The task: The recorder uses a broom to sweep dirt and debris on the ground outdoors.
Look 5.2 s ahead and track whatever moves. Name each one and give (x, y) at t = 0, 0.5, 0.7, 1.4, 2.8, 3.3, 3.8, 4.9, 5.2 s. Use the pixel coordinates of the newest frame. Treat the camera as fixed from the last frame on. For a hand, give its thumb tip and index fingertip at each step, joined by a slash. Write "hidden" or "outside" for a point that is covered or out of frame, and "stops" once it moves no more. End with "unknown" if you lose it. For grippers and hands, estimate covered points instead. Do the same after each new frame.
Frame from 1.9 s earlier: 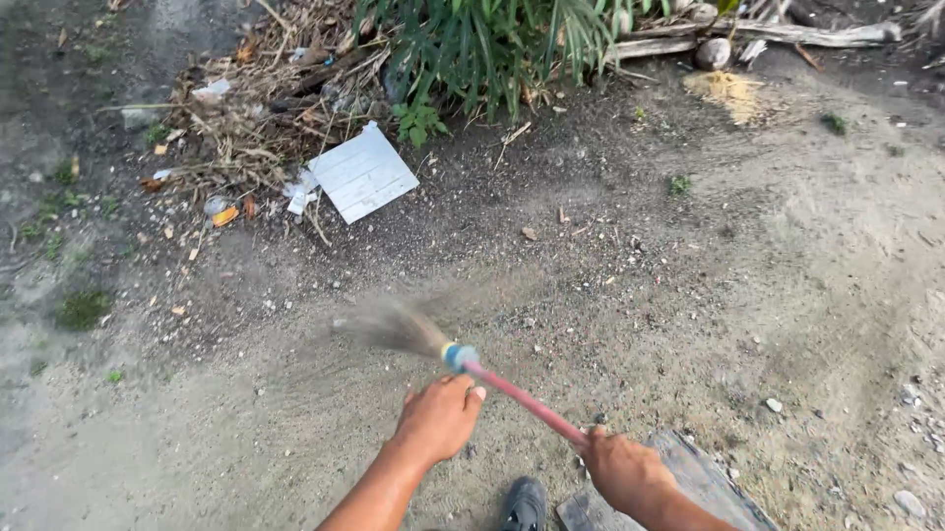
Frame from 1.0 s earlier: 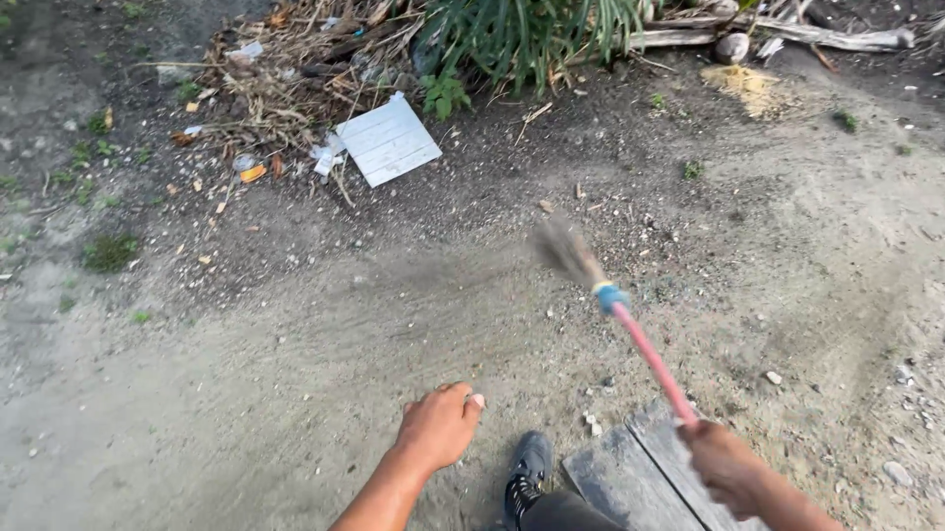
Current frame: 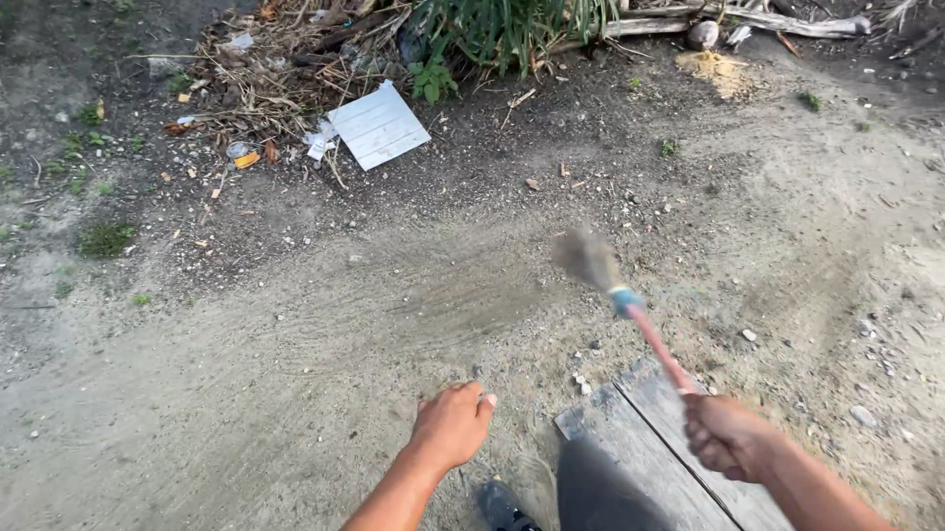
broom with pink handle: (632, 311) (595, 388) (658, 361) (627, 378) (790, 245) (623, 279) (780, 206) (724, 172) (620, 158)
left hand: (491, 401)/(480, 402) (500, 399)/(489, 399) (505, 402)/(492, 394) (615, 372)/(597, 373) (648, 323)/(627, 327) (690, 276)/(670, 281) (650, 246)/(632, 256) (641, 210)/(625, 222) (658, 205)/(636, 205)
right hand: (687, 397)/(693, 419) (672, 454)/(682, 469) (708, 438)/(717, 461) (720, 434)/(734, 452) (777, 302)/(778, 316) (685, 332)/(703, 339) (771, 264)/(772, 277) (721, 229)/(723, 239) (651, 210)/(660, 221)

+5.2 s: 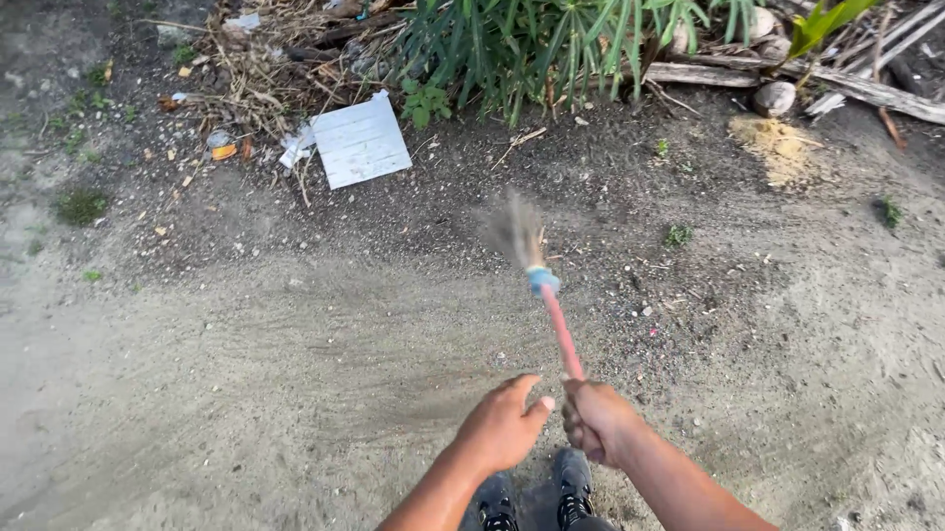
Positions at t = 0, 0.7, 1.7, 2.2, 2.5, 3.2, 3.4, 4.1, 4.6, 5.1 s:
broom with pink handle: (546, 291) (645, 310) (714, 299) (622, 274) (763, 305) (667, 320) (753, 320) (636, 340) (761, 297) (484, 311)
left hand: (545, 400)/(530, 378) (530, 406)/(513, 381) (610, 390)/(596, 369) (652, 379)/(635, 352) (643, 379)/(622, 357) (670, 369)/(647, 349) (663, 368)/(639, 349) (644, 373)/(626, 352) (651, 371)/(629, 352) (573, 364)/(557, 350)
right hand: (567, 376)/(571, 398) (582, 368)/(579, 374) (698, 354)/(695, 363) (654, 328)/(659, 337) (761, 352)/(759, 360) (705, 393)/(709, 407) (773, 395)/(759, 400) (670, 415)/(677, 435) (732, 381)/(727, 404) (529, 379)/(530, 393)

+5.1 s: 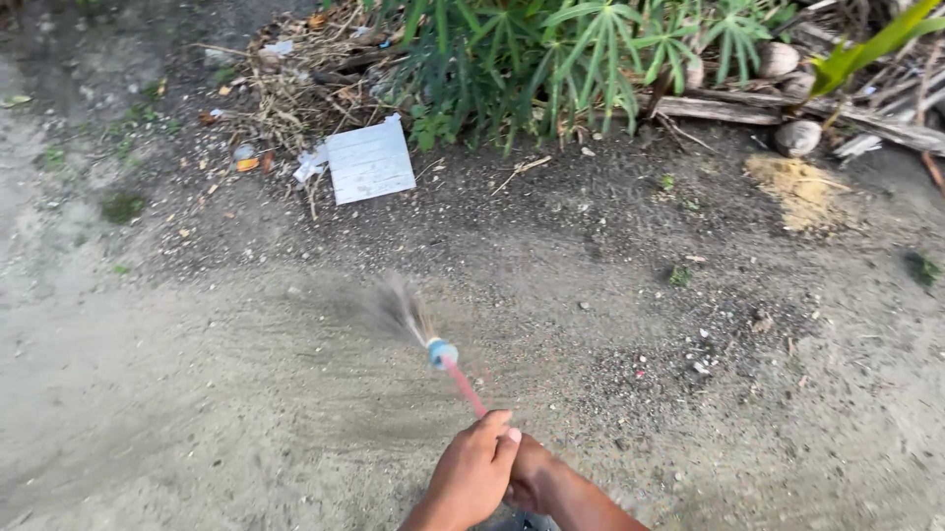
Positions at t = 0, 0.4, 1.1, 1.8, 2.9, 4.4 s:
broom with pink handle: (447, 361) (553, 353) (507, 361) (797, 399) (806, 409) (837, 342)
left hand: (516, 434)/(507, 415) (498, 424)/(496, 415) (477, 424)/(479, 404) (612, 429)/(604, 405) (708, 496)/(685, 470) (848, 403)/(815, 385)
right hand: (486, 438)/(485, 454) (591, 415)/(580, 420) (544, 452)/(542, 474) (815, 505)/outside (859, 522)/outside (866, 402)/(865, 413)

